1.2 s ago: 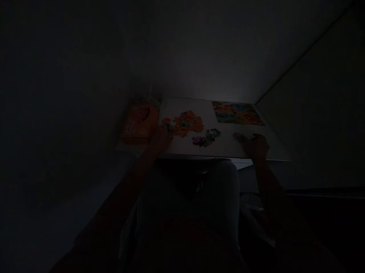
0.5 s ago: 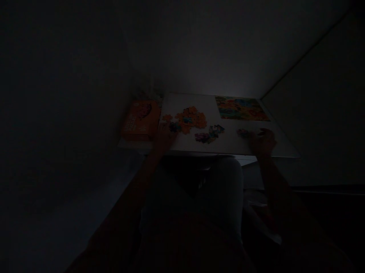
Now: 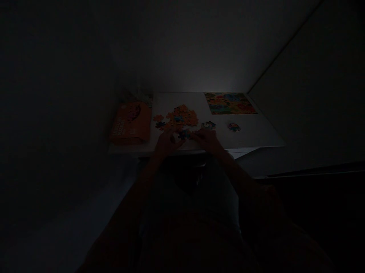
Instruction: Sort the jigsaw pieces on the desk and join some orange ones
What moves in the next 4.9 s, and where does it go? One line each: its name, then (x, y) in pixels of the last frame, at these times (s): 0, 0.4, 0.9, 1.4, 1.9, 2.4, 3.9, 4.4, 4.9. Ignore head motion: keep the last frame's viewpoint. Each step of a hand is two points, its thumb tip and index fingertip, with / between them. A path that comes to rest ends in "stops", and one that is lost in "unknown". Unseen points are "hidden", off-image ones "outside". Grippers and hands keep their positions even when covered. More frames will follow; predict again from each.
dark blue-green jigsaw piece: (184, 135) (185, 135) (176, 129) (176, 130) (176, 130) (181, 133) (190, 135) stops
orange-backed jigsaw piece: hidden (194, 135) (206, 128) (237, 129) (234, 127) (234, 126) hidden hidden hidden
left hand: (182, 140)/(180, 129) (184, 141)/(181, 132) (177, 133)/(170, 125) (178, 135)/(173, 128) (178, 135)/(173, 129) (180, 139)/(176, 131) (174, 127)/(168, 119) (173, 119)/(170, 119) (169, 119)/(166, 118)
right hand: (189, 135)/(190, 137) (188, 138)/(187, 139) (207, 131)/(207, 135) (238, 129)/(240, 132) (230, 129)/(238, 128) (196, 130)/(199, 125) unknown

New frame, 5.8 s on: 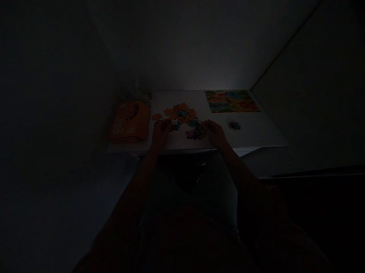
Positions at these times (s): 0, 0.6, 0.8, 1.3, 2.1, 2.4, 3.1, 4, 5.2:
blue and teal jigsaw piece: (195, 124) (196, 116) (211, 117) (235, 124) (234, 124) (234, 124) (234, 124) hidden hidden
dark blue patterned jigsaw piece: (175, 125) (178, 124) (182, 128) (184, 135) (183, 134) (183, 134) (183, 134) (183, 134) hidden
navy jigsaw piece: hidden hidden hidden hidden hidden hidden (179, 126) (204, 119) (239, 125)
turquoise jigsaw piece: hidden hidden hidden hidden hidden hidden (169, 128) (174, 123) (178, 130)
left hand: (173, 123)/(170, 121) (172, 123)/(170, 122) (177, 125)/(175, 125) (180, 131)/(178, 129) (186, 115)/(187, 113) (176, 112)/(179, 107) (176, 129)/(174, 127) (168, 122)/(167, 122) (170, 128)/(169, 125)
right hand: (199, 123)/(200, 128) (199, 121)/(202, 125) (214, 120)/(217, 123) (239, 128)/(243, 130) (239, 125)/(242, 126) (239, 125)/(241, 127) (197, 130)/(197, 127) (209, 118)/(209, 123) (196, 126)/(196, 125)

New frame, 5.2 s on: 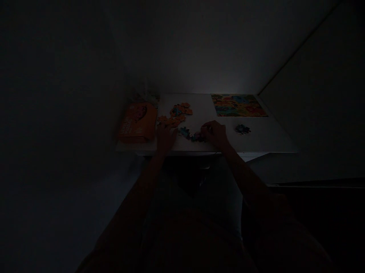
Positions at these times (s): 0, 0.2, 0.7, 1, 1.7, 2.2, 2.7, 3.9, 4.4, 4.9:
blue jigsaw piece: hidden hidden hidden hidden hidden (176, 112) hidden (202, 123) (220, 124) (204, 131)
left hand: (176, 129)/(175, 127) (177, 130)/(167, 120) (173, 117)/(170, 117) (178, 121)/(172, 115) (177, 114)/(173, 115) (176, 112)/(174, 111) unknown
right hand: (202, 129)/(202, 128) (219, 127)/(219, 127) (219, 126)/(222, 127) (219, 126)/(221, 127) (219, 125)/(221, 128) (219, 125)/(220, 128) (218, 125)/(221, 129) (204, 126)/(204, 133) (225, 122)/(225, 130) (200, 134)/(203, 126)

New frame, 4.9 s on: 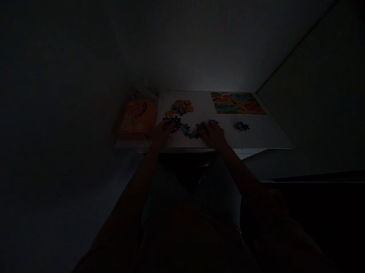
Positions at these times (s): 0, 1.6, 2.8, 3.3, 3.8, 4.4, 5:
dark green jigsaw piece: (176, 123) (182, 127) (243, 126) (242, 126) hidden hidden hidden
dark multicoloured jigsaw piece: (167, 122) (168, 121) (166, 122) (167, 122) (170, 122) (209, 119) hidden
left hand: (175, 123)/(173, 122) (177, 125)/(174, 125) (169, 125)/(163, 118) (169, 126)/(162, 118) (170, 126)/(163, 117) (184, 126)/(179, 114) (176, 125)/(167, 116)
right hand: (199, 131)/(202, 123) (185, 124)/(184, 126) (249, 127)/(250, 130) (251, 126)/(252, 128) (224, 120)/(225, 120) (208, 118)/(211, 123) (238, 125)/(238, 120)

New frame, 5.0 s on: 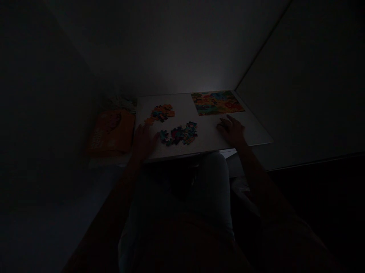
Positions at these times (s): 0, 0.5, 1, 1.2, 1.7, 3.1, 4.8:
small heap of colourful jigsaw pieces: (225, 126) (232, 126) (239, 125) (241, 124) (241, 124) (241, 124) hidden
left hand: (158, 133)/(148, 124) (159, 135)/(150, 126) (157, 130)/(148, 123) (155, 123)/(148, 120) (152, 128)/(150, 125) (162, 122)/(156, 118) (163, 120)/(155, 110)

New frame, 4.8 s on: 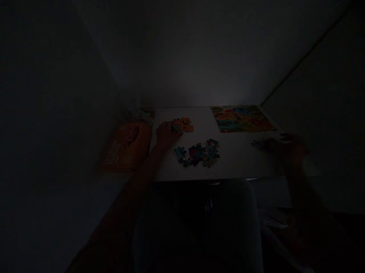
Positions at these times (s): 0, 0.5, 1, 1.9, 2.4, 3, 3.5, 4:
teal jigsaw piece: (176, 127) (179, 123) (191, 123) (211, 113) (210, 112) (207, 114) (267, 127) hidden
dark speckled jigsaw piece: hidden hidden (183, 123) (187, 117) (191, 142) (190, 147) stops
orange-backed jigsaw piece: hidden hidden hidden hidden hidden (181, 125) (177, 118) (181, 118)
left hand: (180, 133)/(172, 123) (184, 130)/(181, 117) (194, 131)/(189, 115) (187, 122)/(183, 118) (190, 131)/(189, 130) (181, 130)/(180, 123) (178, 119)/(176, 119) (184, 119)/(183, 121)

